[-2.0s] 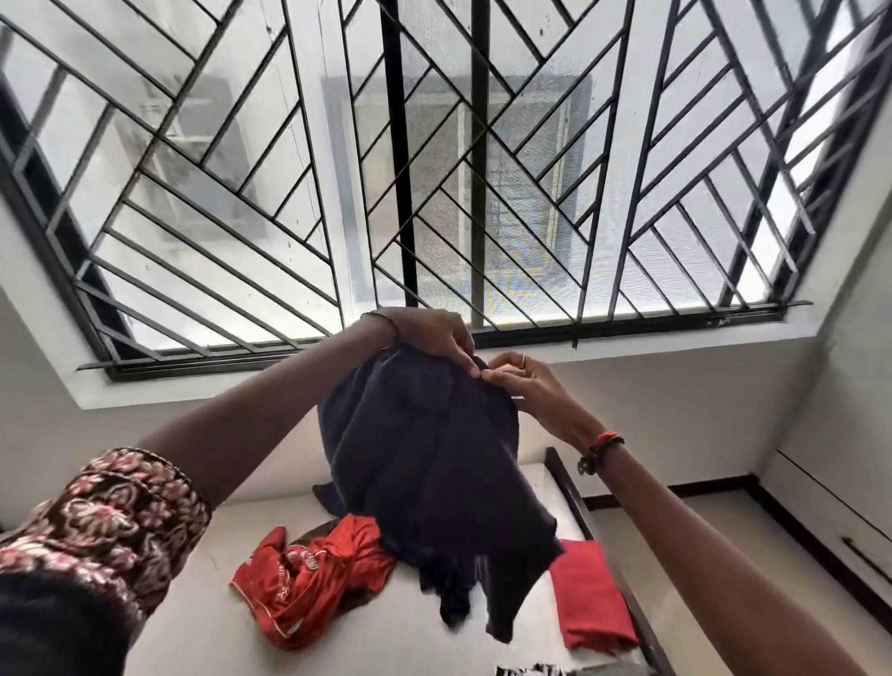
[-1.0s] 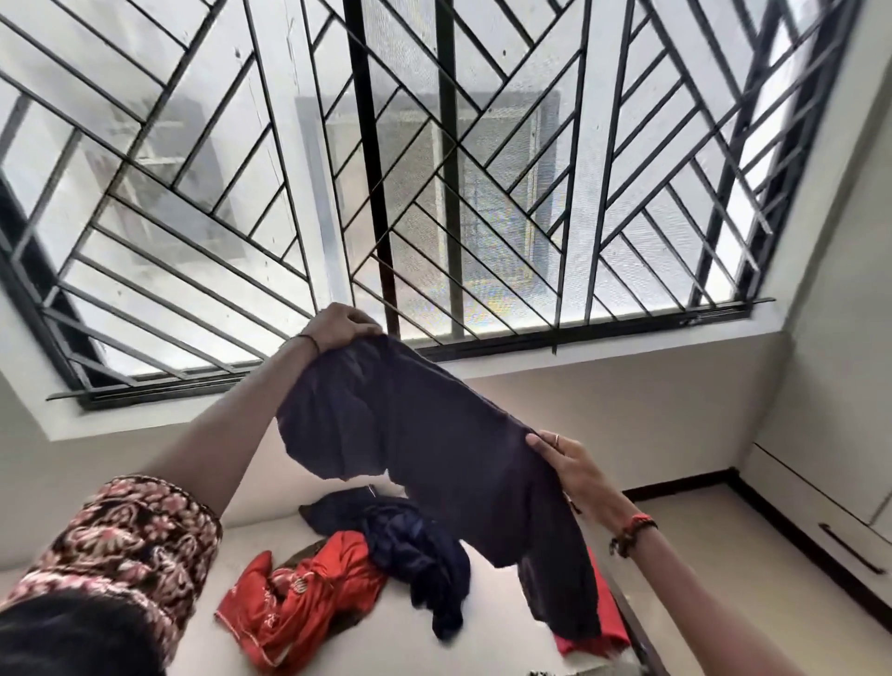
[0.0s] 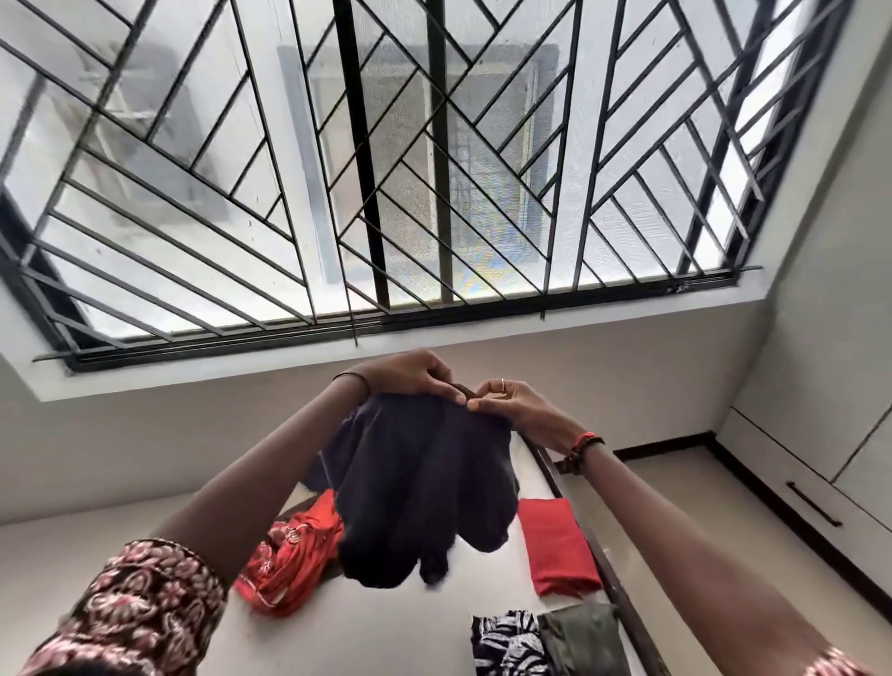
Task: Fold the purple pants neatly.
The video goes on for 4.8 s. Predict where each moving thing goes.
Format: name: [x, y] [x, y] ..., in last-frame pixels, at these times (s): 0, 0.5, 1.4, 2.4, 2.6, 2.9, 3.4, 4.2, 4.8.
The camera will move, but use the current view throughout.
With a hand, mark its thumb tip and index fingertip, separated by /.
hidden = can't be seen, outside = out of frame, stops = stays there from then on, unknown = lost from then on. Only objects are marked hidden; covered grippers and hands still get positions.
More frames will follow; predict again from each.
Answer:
purple pants: [422, 474] [402, 414] [425, 540] [452, 525] [460, 529] [457, 523] [463, 507] [425, 545] [399, 578]
left hand: [467, 398]/[445, 402] [411, 298]/[402, 308] [385, 420]/[375, 393] [455, 410]/[415, 436] [451, 433]/[409, 448] [428, 444]/[413, 455] [414, 437]/[409, 446] [393, 452]/[403, 452] [381, 507]/[369, 493]
right hand: [465, 410]/[471, 408] [468, 490]/[470, 483] [509, 417]/[514, 429] [451, 416]/[447, 433] [441, 424]/[442, 439] [446, 423]/[439, 436] [455, 399]/[462, 418] [426, 485]/[399, 451] [396, 513]/[379, 472]

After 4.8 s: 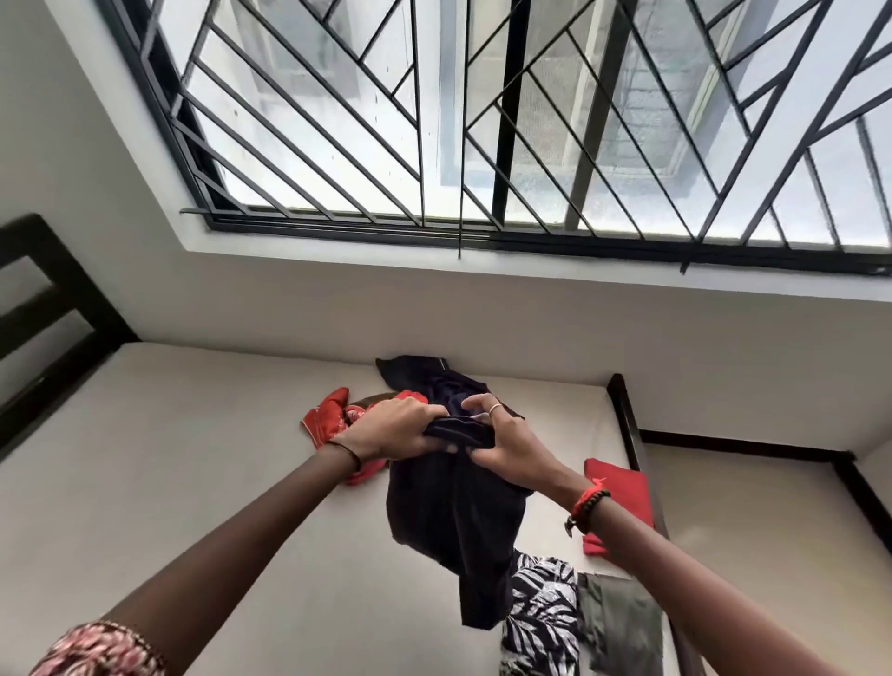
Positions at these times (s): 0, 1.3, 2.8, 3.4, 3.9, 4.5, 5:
purple pants: [457, 509] [425, 567] [428, 574] [428, 575] [423, 578] [424, 619] [426, 621]
left hand: [456, 444]/[447, 424] [381, 653]/[400, 639] [408, 496]/[404, 483] [398, 477]/[397, 465] [385, 495]/[386, 488] [381, 615]/[379, 601] [414, 555]/[410, 537]
right hand: [470, 455]/[461, 407] [452, 646]/[434, 621] [445, 490]/[462, 472] [460, 484]/[464, 475] [465, 493]/[462, 484] [473, 630]/[464, 611] [423, 561]/[433, 539]

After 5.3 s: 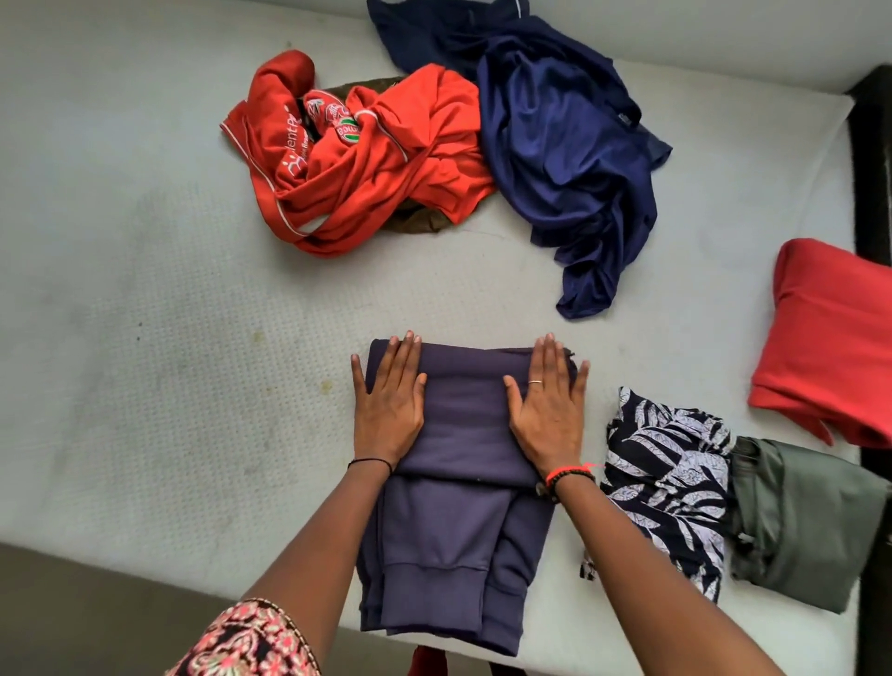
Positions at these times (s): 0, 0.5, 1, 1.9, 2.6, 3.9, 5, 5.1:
purple pants: [463, 481] [458, 477] [466, 451] [470, 422] [468, 414] [469, 439] [694, 488] [693, 497]
left hand: [416, 380]/[408, 343] [422, 378]/[425, 335] [420, 348]/[413, 322] [396, 493]/[404, 465] [443, 377]/[440, 353] [457, 455]/[453, 454] [657, 431]/[643, 438] [663, 441]/[649, 451]
right hand: [511, 379]/[545, 346] [518, 397]/[532, 364] [540, 378]/[550, 354] [567, 513]/[542, 469] [471, 389]/[489, 353] [489, 410]/[520, 421] [745, 499]/[750, 486] [743, 512]/[746, 501]

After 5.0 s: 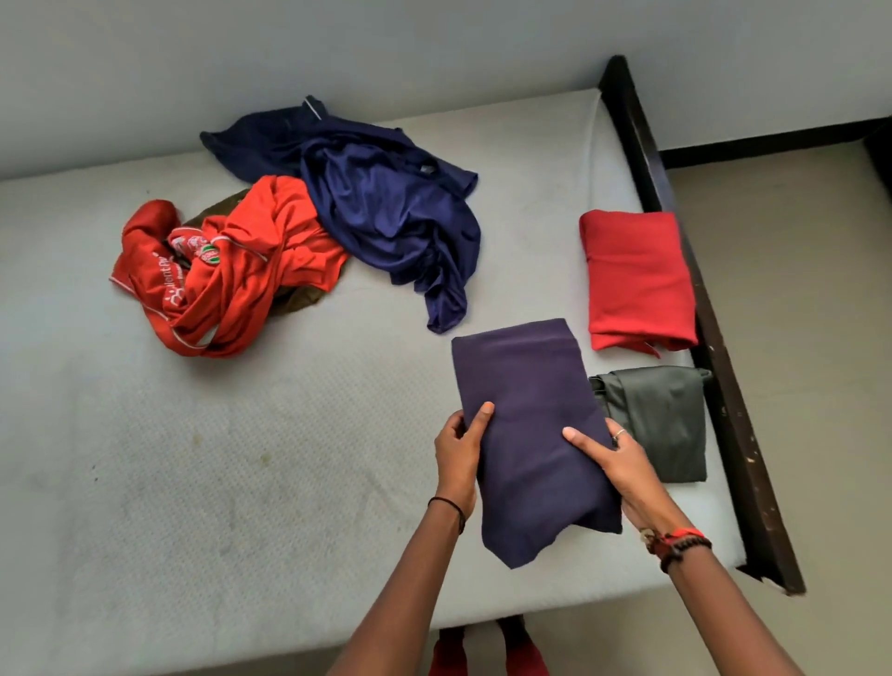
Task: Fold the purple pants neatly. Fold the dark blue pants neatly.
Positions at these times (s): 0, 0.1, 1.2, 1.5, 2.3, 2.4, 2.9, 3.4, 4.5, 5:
dark blue long-sleeved shirt: [397, 212] [397, 212] [397, 212] [397, 212] [387, 212] [384, 210] [357, 187] outside hidden hidden
left hand: [493, 405]/[494, 412] [506, 409]/[507, 418] [379, 367]/[381, 373] [359, 304]/[367, 309] [425, 292]/[416, 300] [418, 298]/[415, 309] [349, 102]/[352, 177] unknown
right hand: [564, 430]/[574, 418] [575, 439]/[583, 429] [548, 352]/[558, 355] [489, 269]/[493, 276] [395, 366]/[393, 359] [392, 373]/[391, 369] [369, 272]/[375, 253] unknown

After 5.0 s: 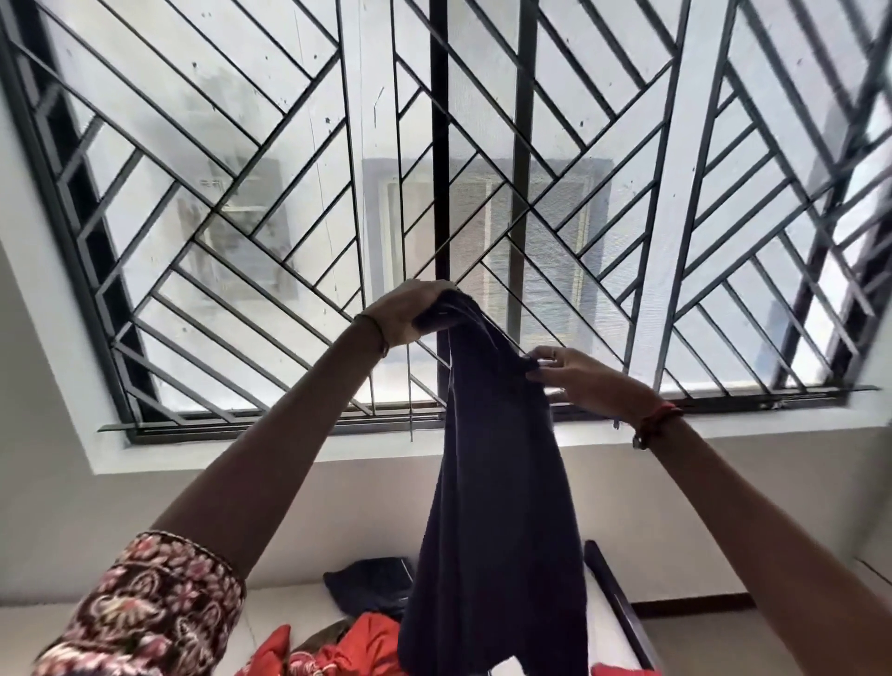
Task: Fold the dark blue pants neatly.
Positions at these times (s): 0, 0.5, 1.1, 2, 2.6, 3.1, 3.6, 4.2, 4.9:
dark blue long-sleeved shirt: [499, 502] [480, 519] [504, 517] [504, 479] [476, 506] [498, 521] [522, 525] [491, 522] [499, 534]
left hand: [459, 291]/[463, 301] [438, 294]/[445, 308] [437, 299]/[447, 316] [397, 324]/[401, 340] [360, 354]/[354, 373] [399, 357]/[403, 361] [497, 402]/[495, 402] [500, 377]/[501, 377] [512, 377]/[512, 377]
right hand: [525, 378]/[518, 369] [494, 464]/[508, 499] [526, 481]/[547, 488] [569, 383]/[570, 366] [557, 389]/[552, 367] [515, 382]/[512, 357] [524, 400]/[518, 371] [533, 405]/[529, 391] [522, 381]/[520, 394]

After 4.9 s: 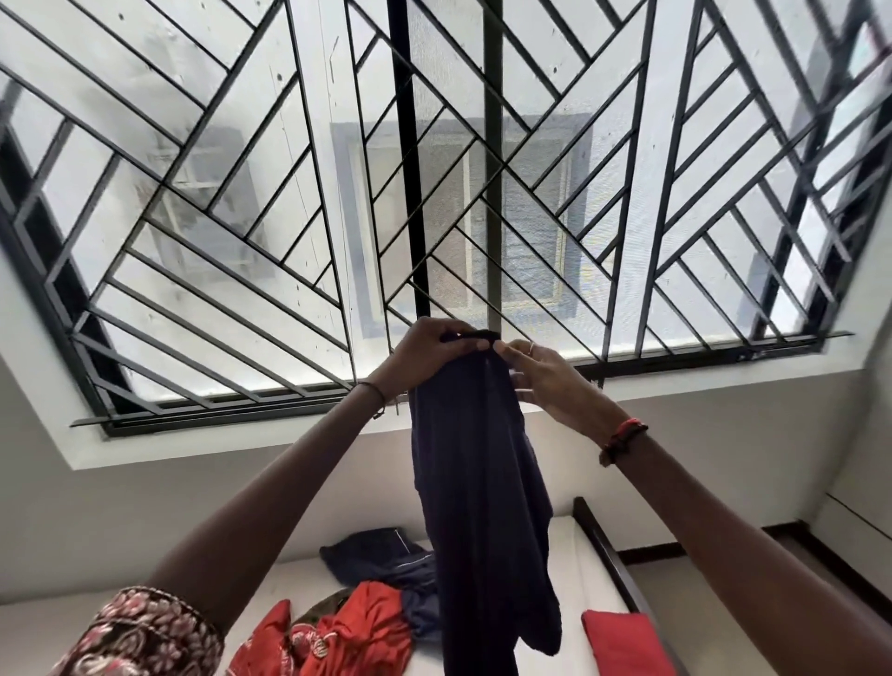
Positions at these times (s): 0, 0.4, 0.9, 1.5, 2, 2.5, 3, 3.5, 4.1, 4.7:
dark blue long-sleeved shirt: [481, 502] [446, 477] [446, 455] [487, 471] [470, 483] [470, 493] [464, 504] [464, 498] [452, 467] [434, 406]
left hand: [485, 343]/[485, 344] [422, 304]/[422, 302] [402, 314]/[402, 318] [405, 343]/[403, 339] [399, 347]/[400, 346] [404, 347]/[409, 353] [452, 357]/[448, 352] [452, 352]/[446, 346] [446, 304]/[449, 307] [425, 263]/[426, 267]
right hand: [495, 347]/[494, 361] [510, 412]/[519, 424] [530, 367]/[536, 347] [523, 333]/[543, 317] [527, 351]/[525, 341] [503, 351]/[520, 346] [456, 353]/[459, 350] [459, 349]/[456, 345] [482, 389]/[476, 380] [528, 414]/[532, 427]

